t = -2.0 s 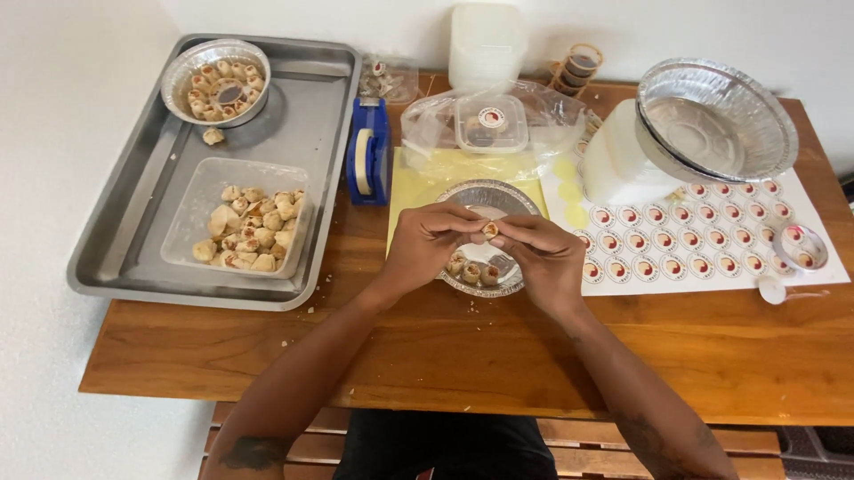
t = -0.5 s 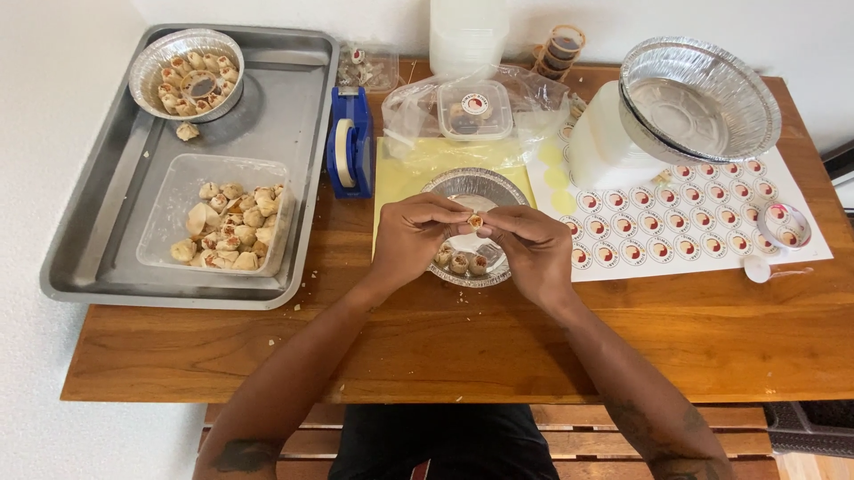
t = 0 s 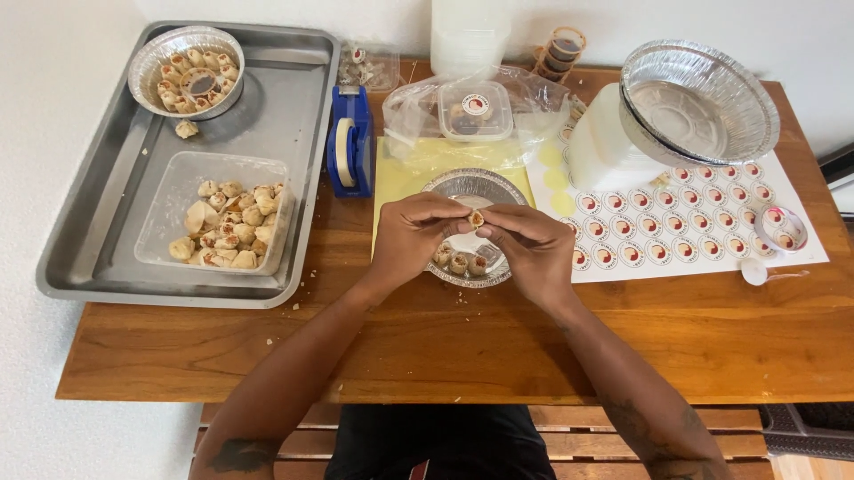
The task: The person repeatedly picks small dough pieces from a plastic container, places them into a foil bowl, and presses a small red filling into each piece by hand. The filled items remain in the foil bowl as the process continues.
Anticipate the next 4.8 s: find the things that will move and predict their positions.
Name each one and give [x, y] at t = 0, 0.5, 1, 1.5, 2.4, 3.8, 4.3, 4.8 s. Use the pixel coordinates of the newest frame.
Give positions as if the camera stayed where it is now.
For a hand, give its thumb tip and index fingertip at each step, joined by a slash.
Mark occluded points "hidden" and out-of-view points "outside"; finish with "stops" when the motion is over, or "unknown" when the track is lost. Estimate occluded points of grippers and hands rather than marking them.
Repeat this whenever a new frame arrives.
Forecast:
small dumpling with red filling: [476, 219] [477, 216] [476, 214] [472, 217] [476, 220] [500, 206] stops
left hand: [475, 224]/[470, 208] [473, 223]/[466, 205] [475, 223]/[470, 203] [473, 223]/[464, 204] [471, 224]/[466, 211] [482, 238]/[494, 215] [476, 245]/[495, 224] [469, 239]/[496, 222]
right hand: [475, 225]/[478, 212] [479, 227]/[482, 208] [483, 220]/[493, 213] [478, 228]/[483, 215] [479, 226]/[483, 219] [502, 210]/[503, 191] [504, 211]/[505, 197] [503, 213]/[504, 199]

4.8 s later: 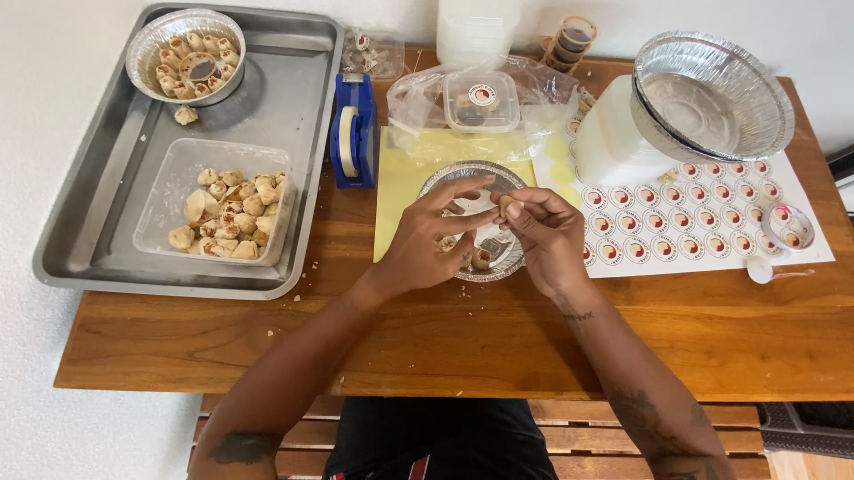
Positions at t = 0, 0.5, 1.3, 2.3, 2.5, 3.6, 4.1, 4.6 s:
small dumpling with red filling: [507, 205] [504, 205] hidden hidden hidden hidden hidden [491, 253]
left hand: [474, 233]/[503, 216] [469, 229]/[502, 205] [498, 284]/[489, 275] [493, 289]/[483, 273] [493, 288]/[483, 271] [492, 288]/[487, 261] [491, 290]/[485, 262] [483, 264]/[483, 245]
right hand: [510, 206]/[511, 193] [510, 208]/[507, 188] [506, 243]/[495, 245] [501, 248]/[482, 231] [501, 250]/[480, 227] [498, 252]/[480, 239] [496, 247]/[481, 238] [490, 214]/[497, 214]

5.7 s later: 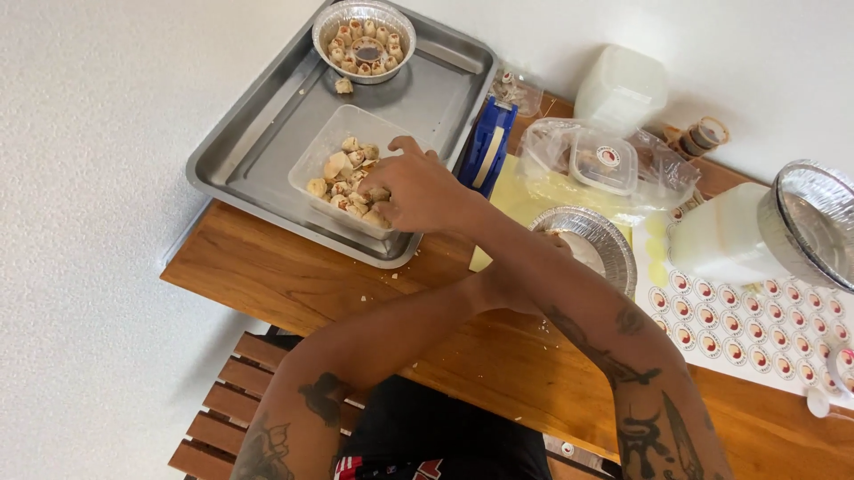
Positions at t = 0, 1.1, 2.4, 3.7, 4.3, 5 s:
small dumpling with red filling: hidden [609, 252] [608, 278] [612, 269] stops
left hand: [548, 279]/[532, 268] [587, 252]/[603, 233] [608, 283]/[613, 270] [608, 274]/[615, 253] [611, 280]/[614, 260] [616, 287]/[621, 267]
right hand: [383, 210]/[366, 194] [596, 262]/[619, 240] [603, 283]/[615, 269] [608, 282]/[624, 263] [604, 282]/[627, 263] [611, 282]/[627, 264]

